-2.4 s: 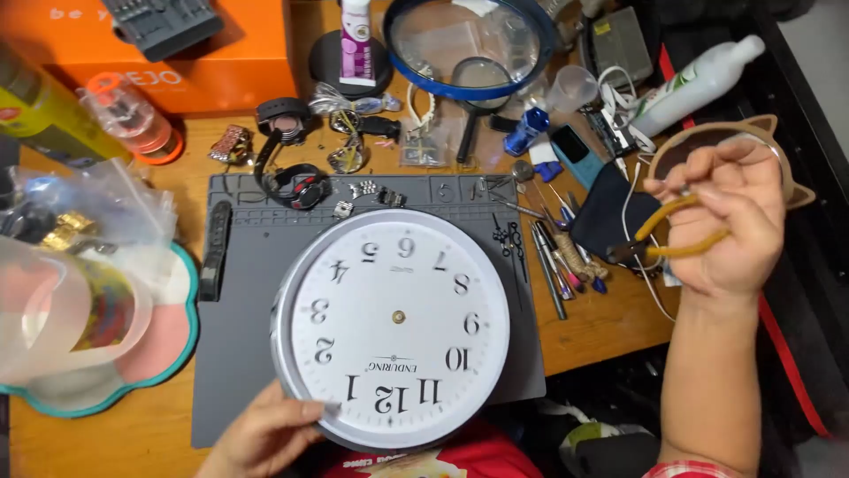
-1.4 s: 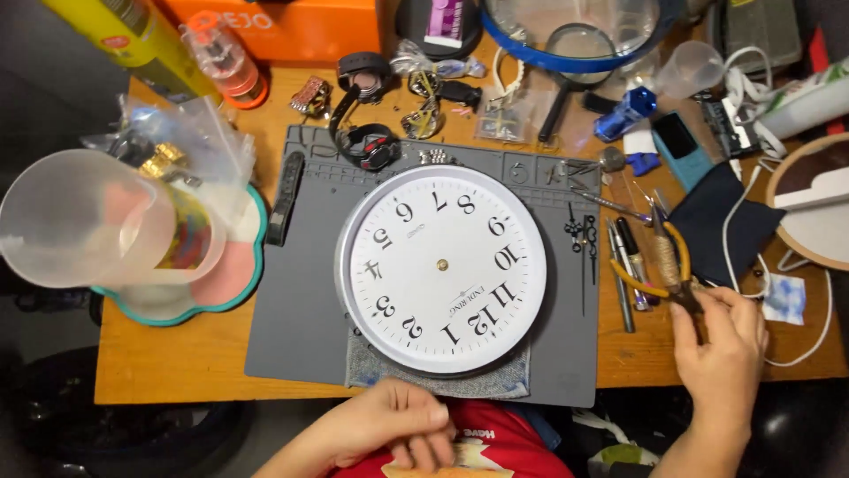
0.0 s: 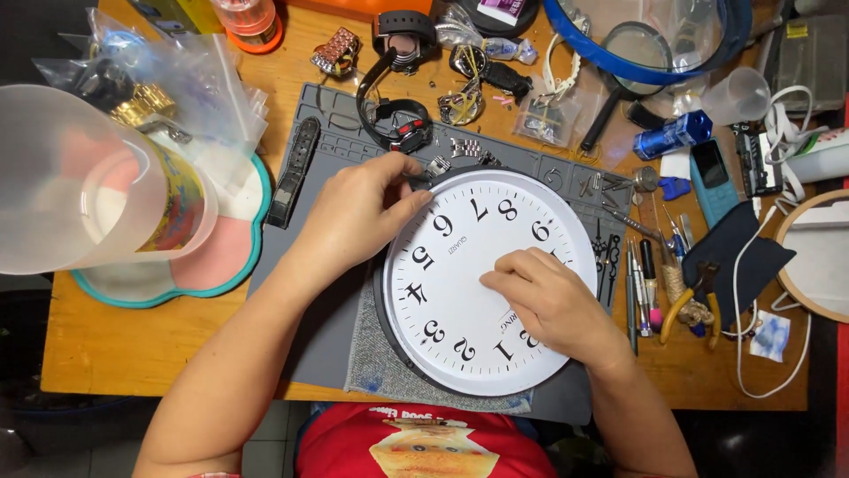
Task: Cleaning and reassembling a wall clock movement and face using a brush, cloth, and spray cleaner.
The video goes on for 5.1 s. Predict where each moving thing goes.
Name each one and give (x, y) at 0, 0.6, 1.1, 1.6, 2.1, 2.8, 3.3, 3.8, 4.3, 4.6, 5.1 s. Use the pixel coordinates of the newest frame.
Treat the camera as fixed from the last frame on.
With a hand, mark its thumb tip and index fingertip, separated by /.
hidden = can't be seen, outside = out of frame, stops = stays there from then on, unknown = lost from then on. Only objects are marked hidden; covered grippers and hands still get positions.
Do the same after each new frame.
left hand: (416, 196)/(418, 174) (420, 195)/(423, 172) (457, 272)/(499, 270) (466, 272)/(480, 283) (467, 271)/(478, 282) (470, 275)/(475, 285) (467, 276)/(473, 286) (467, 274)/(481, 281) stops
right hand: (501, 279)/(484, 282) (491, 279)/(483, 278) (494, 288)/(498, 279) (507, 273)/(507, 273) (507, 270)/(503, 265) (507, 271)/(502, 268) (511, 272)/(505, 266) (510, 275)/(506, 263) (506, 281)/(503, 263) (496, 279)/(498, 263) (498, 278)/(495, 261)

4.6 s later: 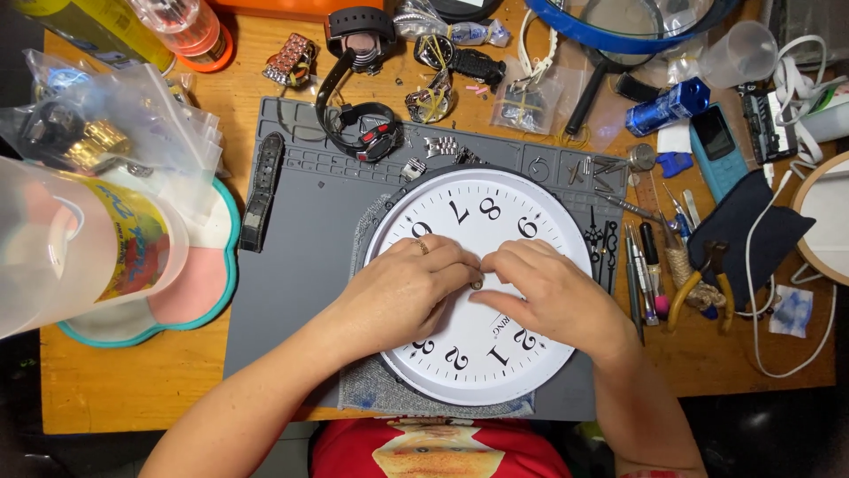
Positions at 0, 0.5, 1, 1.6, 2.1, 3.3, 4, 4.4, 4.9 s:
left hand: (450, 288)/(464, 293) (450, 288)/(463, 293) (449, 289)/(455, 300) (448, 289)/(447, 298) (449, 288)/(437, 305) (450, 285)/(449, 294) (448, 289)/(462, 281) (445, 288)/(460, 280) (440, 293)/(467, 275)
right hand: (479, 291)/(478, 274) (481, 289)/(476, 272) (486, 287)/(476, 272) (479, 291)/(489, 287) (629, 229)/(636, 224) (485, 288)/(471, 279) (475, 299)/(484, 281) (488, 287)/(500, 293) (498, 282)/(489, 292)

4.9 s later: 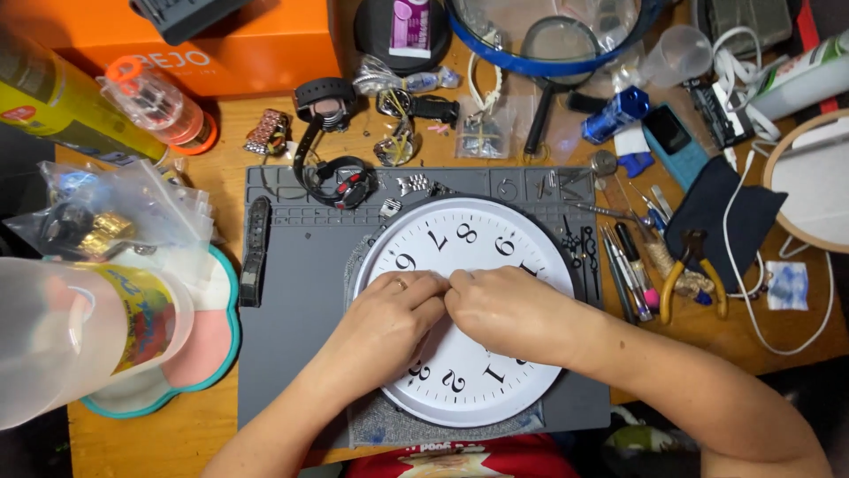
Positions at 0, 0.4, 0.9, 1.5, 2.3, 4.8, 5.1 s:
left hand: (424, 324)/(445, 303) (422, 319)/(445, 307) (427, 318)/(452, 308) (425, 314)/(449, 309) (373, 298)/(352, 270) (443, 377)/(442, 297) (429, 409)/(437, 283)
right hand: (481, 305)/(473, 316) (471, 310)/(466, 318) (565, 239)/(564, 236) (563, 230)/(560, 229) (546, 328)/(562, 290) (581, 85)/(582, 80) (496, 331)/(483, 309)

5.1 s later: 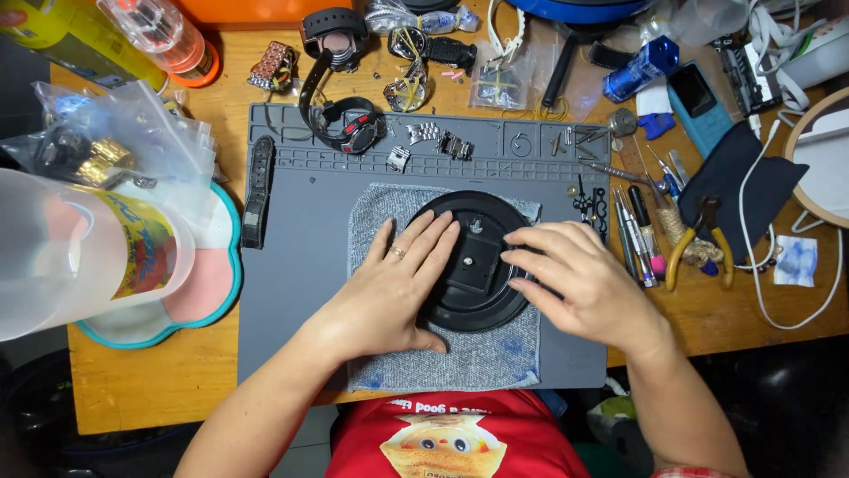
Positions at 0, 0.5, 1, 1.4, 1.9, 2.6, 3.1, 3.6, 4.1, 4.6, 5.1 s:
black round backing plate: (471, 260) (475, 257) (441, 160) (412, 148) (457, 273) stops
black square clock movement: (468, 262) (468, 262) (468, 262) (494, 266) (583, 188) (493, 180) (470, 192) (444, 181) (473, 187) stops
pink-tipped brush: (646, 230) (646, 230) (646, 230) (646, 230) (646, 230) (646, 230) (646, 230) (646, 230) (646, 230) (635, 200) (639, 194)
left hand: (439, 355)/(456, 229) (441, 324)/(454, 234) (393, 220)/(413, 196) (351, 181)/(382, 174) (430, 241)/(427, 261) (475, 192)/(473, 174) (461, 199)/(448, 162) (429, 177)/(436, 150) (456, 194)/(459, 154) (457, 205)/(464, 159) (457, 224)/(467, 164)
right hand: (515, 278)/(503, 256) (470, 355)/(472, 263) (519, 271)/(534, 233) (495, 289)/(488, 245) (630, 161)/(552, 176) (577, 147)/(549, 143) (482, 227)/(486, 186) (720, 185)/(709, 172) (655, 217)/(663, 188) (648, 226)/(652, 206) (644, 217)/(658, 200)

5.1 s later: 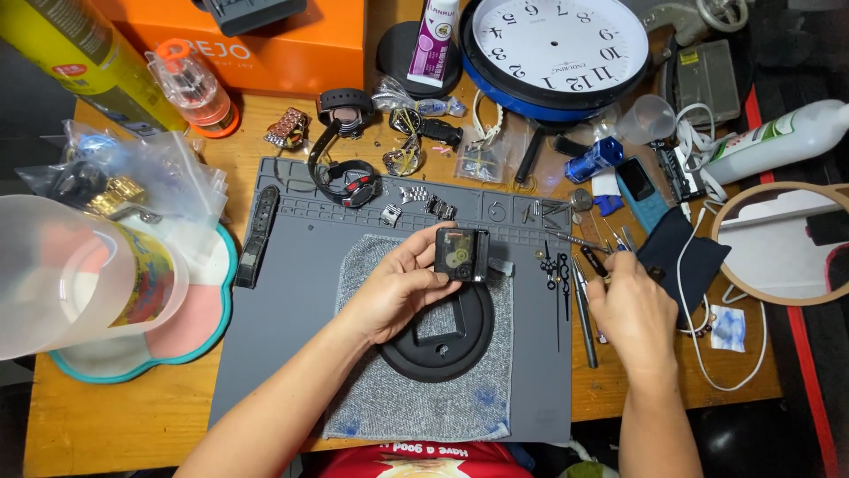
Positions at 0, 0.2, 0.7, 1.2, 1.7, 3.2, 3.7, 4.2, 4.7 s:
pink-tipped brush: (597, 266) (632, 232) (527, 254) (521, 279) (526, 302) (514, 278) (507, 296) (560, 242) (538, 294)
left hand: (444, 281)/(454, 229) (447, 276)/(452, 227) (452, 266)/(451, 227) (450, 262)/(448, 225) (448, 258)/(443, 224) (443, 257)/(441, 223) (442, 253)/(438, 220) (447, 265)/(443, 228) (455, 283)/(461, 267)
right hand: (602, 285)/(613, 272) (612, 245)/(625, 224) (509, 252)/(516, 249) (499, 266)/(511, 269) (508, 286)/(515, 285) (496, 282)/(498, 279) (496, 292)/(494, 288) (538, 246)/(544, 240) (536, 283)/(537, 274)

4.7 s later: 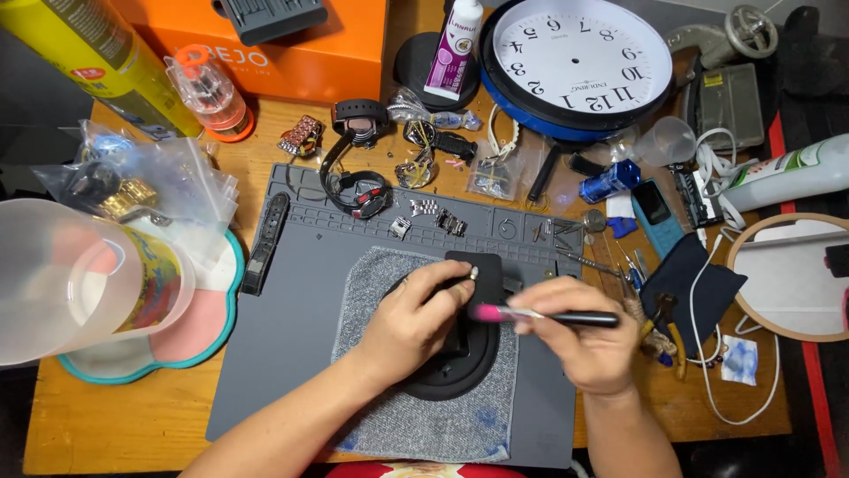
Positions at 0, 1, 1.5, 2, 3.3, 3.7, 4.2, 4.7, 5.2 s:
black square clock movement: (474, 279) (451, 259) (454, 300) hidden hidden hidden hidden hidden hidden
pink-tipped brush: (544, 316) (554, 330) (554, 330) (554, 330) hidden hidden hidden hidden hidden
dark navy cloth: (691, 289) (713, 307) (736, 300) hidden (155, 72) (210, 134) (191, 10) outside (195, 11)
yellow spray can: (109, 77) (109, 77) (109, 77) (109, 77) (72, 58) (66, 60) (74, 65) (85, 57) (82, 64)
left hand: (460, 298)/(467, 282) (440, 280)/(439, 254) (459, 297)/(449, 292) unknown
right hand: (542, 303)/(544, 294) (692, 250)/(704, 254) (778, 247)/(794, 243) (647, 88)/(679, 1) outside (137, 52)/(79, 5) outside outside outside

